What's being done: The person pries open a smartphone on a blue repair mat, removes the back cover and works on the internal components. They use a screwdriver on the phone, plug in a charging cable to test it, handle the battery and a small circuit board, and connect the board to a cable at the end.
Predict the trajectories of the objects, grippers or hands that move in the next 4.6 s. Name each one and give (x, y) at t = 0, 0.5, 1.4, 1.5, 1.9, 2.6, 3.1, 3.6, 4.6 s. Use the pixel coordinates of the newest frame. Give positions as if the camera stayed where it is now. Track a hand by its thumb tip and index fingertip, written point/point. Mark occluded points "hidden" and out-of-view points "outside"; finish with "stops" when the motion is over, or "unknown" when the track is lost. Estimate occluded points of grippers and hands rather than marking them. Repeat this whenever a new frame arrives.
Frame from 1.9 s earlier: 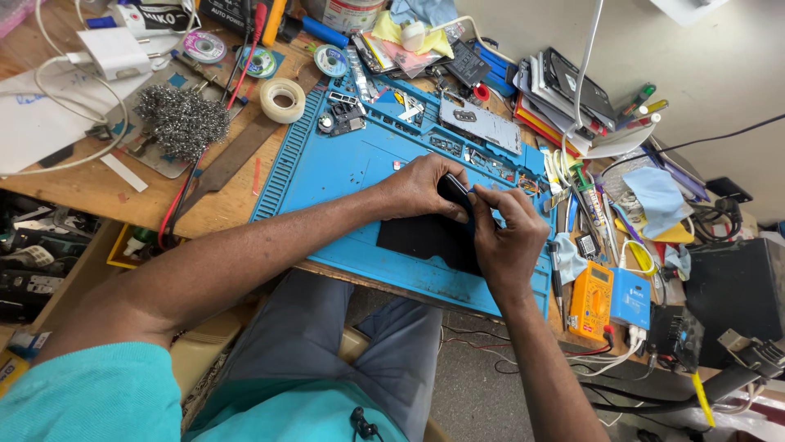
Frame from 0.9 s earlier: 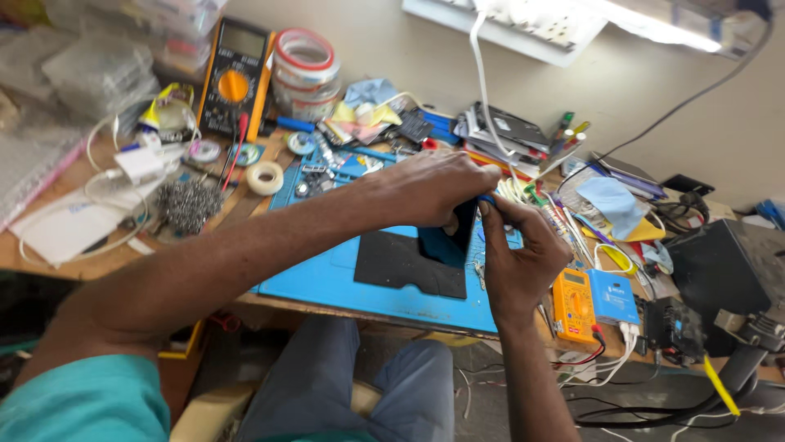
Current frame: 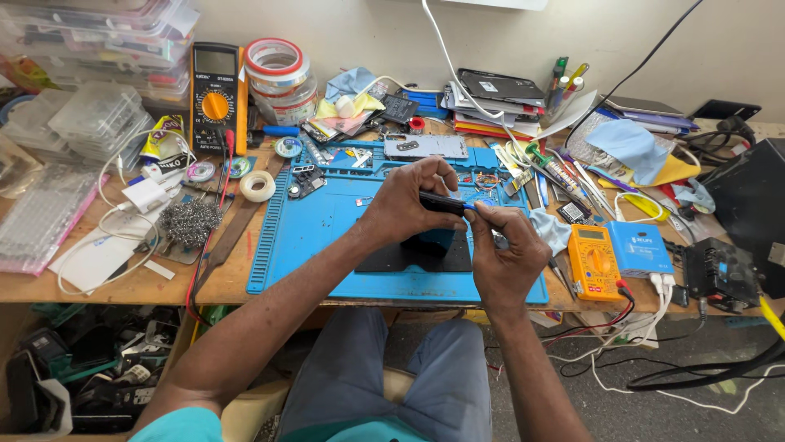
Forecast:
smartphone body: (437, 221) (438, 219) (449, 226) (456, 225) (403, 224) (397, 231) (397, 232) (398, 232) (424, 194)
blue pry pick: (469, 206) (465, 203) (457, 196) (456, 195) (468, 234) (465, 239) (464, 240) (464, 240) hidden
black phone mid-frame: (439, 215) (441, 211) (448, 218) (457, 216) (404, 218) (400, 224) (399, 225) (400, 225) (427, 192)
left hand: (462, 227)/(448, 190) (460, 226)/(455, 192) (477, 225)/(467, 207) (484, 224)/(477, 204) (442, 240)/(452, 224) (434, 255)/(448, 228) (432, 257)/(446, 232) (431, 258)/(442, 234) (408, 186)/(413, 160)
right hand: (470, 212)/(478, 205) (469, 208)/(463, 195) (459, 207)/(453, 194) (476, 207)/(473, 195) (469, 238)/(474, 232) (464, 243)/(469, 241) (463, 243)/(469, 239) (462, 244)/(468, 243) (448, 251)/(450, 205)

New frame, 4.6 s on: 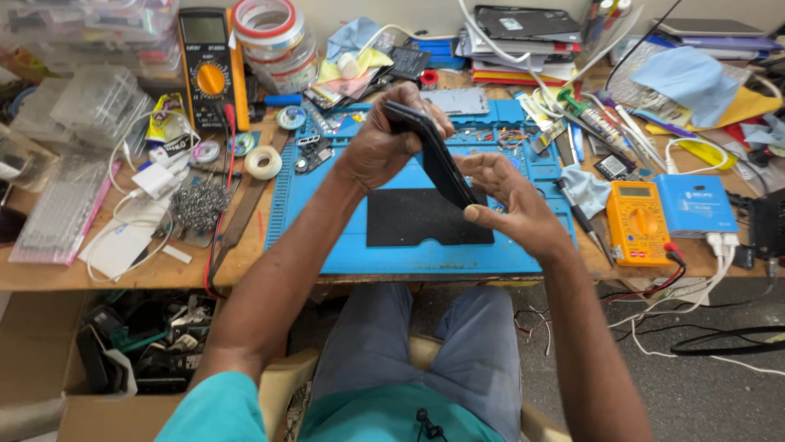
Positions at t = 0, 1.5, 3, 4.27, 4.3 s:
smartphone body: (434, 155) (433, 218) stops
black phone mid-frame: (437, 152) (430, 218) (437, 166) (427, 167) (427, 167)
left hand: (414, 148)/(418, 118) (386, 243)/(387, 217) (388, 174)/(386, 165) (386, 247)/(388, 193) (386, 247)/(387, 193)
right hand: (464, 214)/(464, 163) (469, 249)/(466, 215) (489, 177)/(488, 153) (482, 206)/(484, 189) (483, 208)/(485, 191)

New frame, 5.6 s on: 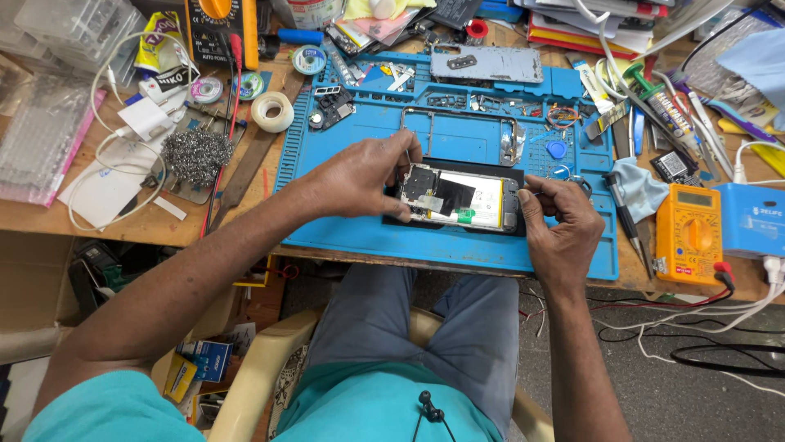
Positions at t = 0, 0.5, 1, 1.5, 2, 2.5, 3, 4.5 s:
black phone mid-frame: (459, 138) (459, 138) (459, 138) (459, 138) (459, 138) (466, 125) (514, 108) (461, 130)
black motherboard cover with foil flap: (435, 193) (435, 164) (412, 120) (430, 60) (414, 29) (408, 23) (421, 53) (405, 57)
left hand: (405, 216)/(409, 162) (409, 153)/(411, 138) (380, 114)/(383, 97) (395, 46)/(402, 32) (377, 25)/(383, 10) (369, 22)/(375, 10) (385, 44)/(394, 29) (376, 49)/(386, 42)
right hand: (522, 192)/(531, 177) (522, 192)/(530, 178) (693, 256)/(673, 178) (644, 224)/(627, 161) (523, 137)/(524, 123) (509, 112)/(510, 103) (536, 119)/(532, 114) (503, 123)/(503, 120)

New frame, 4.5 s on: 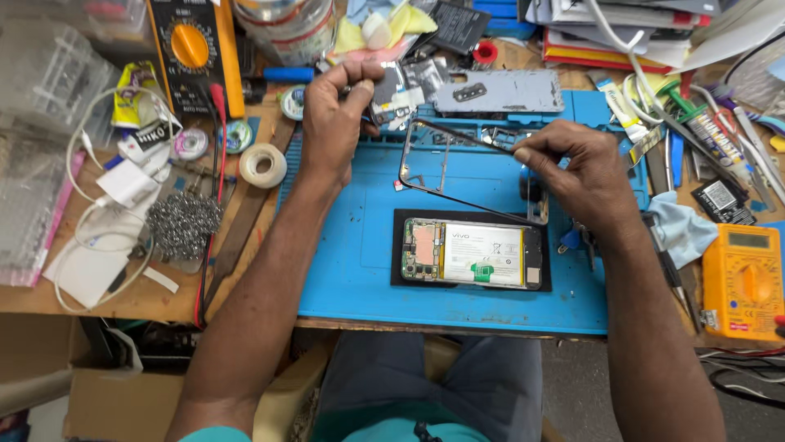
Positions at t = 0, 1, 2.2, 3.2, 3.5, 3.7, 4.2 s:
black phone mid-frame: (472, 172) (464, 182) (457, 193) (452, 200) (453, 208) stops
black motherboard cover with foil flap: (405, 91) (412, 91) (397, 49) (425, 136) (437, 185) (434, 191) (432, 201)
left hand: (371, 82)/(382, 74) (379, 85)/(382, 61) (364, 61)/(352, 54) (404, 116)/(406, 99) (421, 164)/(422, 151) (415, 156)/(409, 147) (461, 227)/(460, 192)
right hand: (519, 157)/(518, 152) (507, 156)/(508, 152) (764, 126)/(760, 70) (501, 165)/(509, 160) (517, 150)/(521, 145) (518, 150)/(526, 143) (593, 258)/(599, 249)

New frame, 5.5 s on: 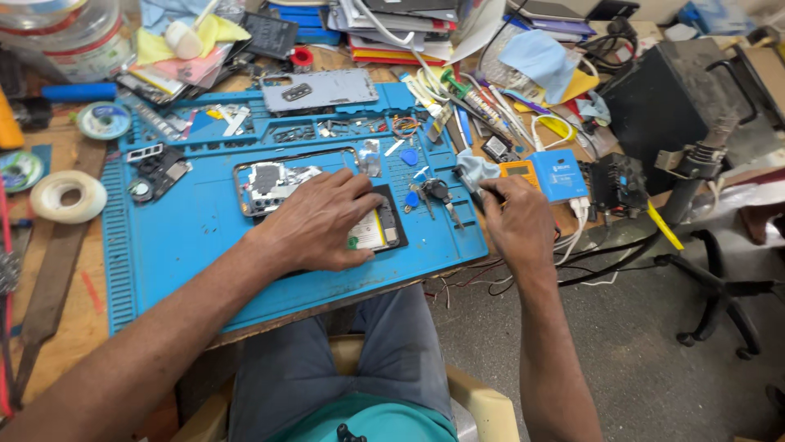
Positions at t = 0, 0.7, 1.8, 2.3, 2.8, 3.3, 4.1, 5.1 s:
smartphone body: (356, 228) (340, 234) (344, 237) (338, 240) stops
black precision screwdriver: (486, 194) (484, 184) (399, 191) (401, 186) (406, 180) (406, 180) (408, 183) (431, 195)
left hand: (367, 257)/(377, 201) (360, 279)/(376, 207) (362, 269)/(375, 208) (401, 210)/(406, 157) (407, 215)/(409, 158) (403, 207)/(412, 159) (402, 216)/(407, 169) (372, 236)/(384, 207)
right hand: (481, 196)/(483, 186) (477, 201)/(487, 183) (388, 209)/(404, 159) (396, 203)/(402, 153) (402, 197)/(411, 147) (397, 199)/(407, 152) (399, 201)/(414, 151) (424, 204)/(463, 158)

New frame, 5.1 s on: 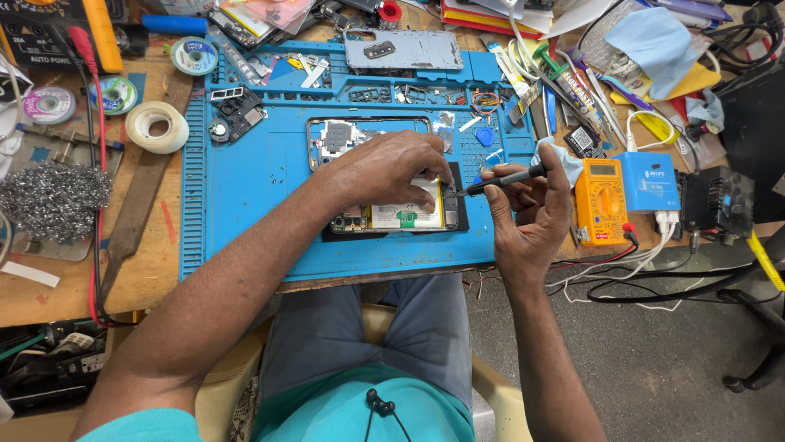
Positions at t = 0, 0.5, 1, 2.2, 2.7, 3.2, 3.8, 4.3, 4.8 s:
black precision screwdriver: (504, 180) (503, 181) (502, 180) (483, 171) (475, 180) (473, 172) (477, 177) (483, 168) (485, 168)
left hand: (427, 213)/(445, 185) (429, 213)/(446, 185) (428, 213)/(446, 184) (429, 216)/(448, 186) (455, 197)/(478, 158) (461, 199)/(468, 152) (466, 199)/(475, 152) (467, 191)/(466, 149) (475, 195)/(468, 147)
right hand: (489, 189)/(545, 146) (488, 191)/(544, 149) (486, 190)/(541, 148) (463, 187)/(493, 138) (447, 195)/(483, 158) (458, 187)/(479, 143) (465, 187)/(486, 148) (464, 179)/(493, 139) (459, 186)/(496, 138)

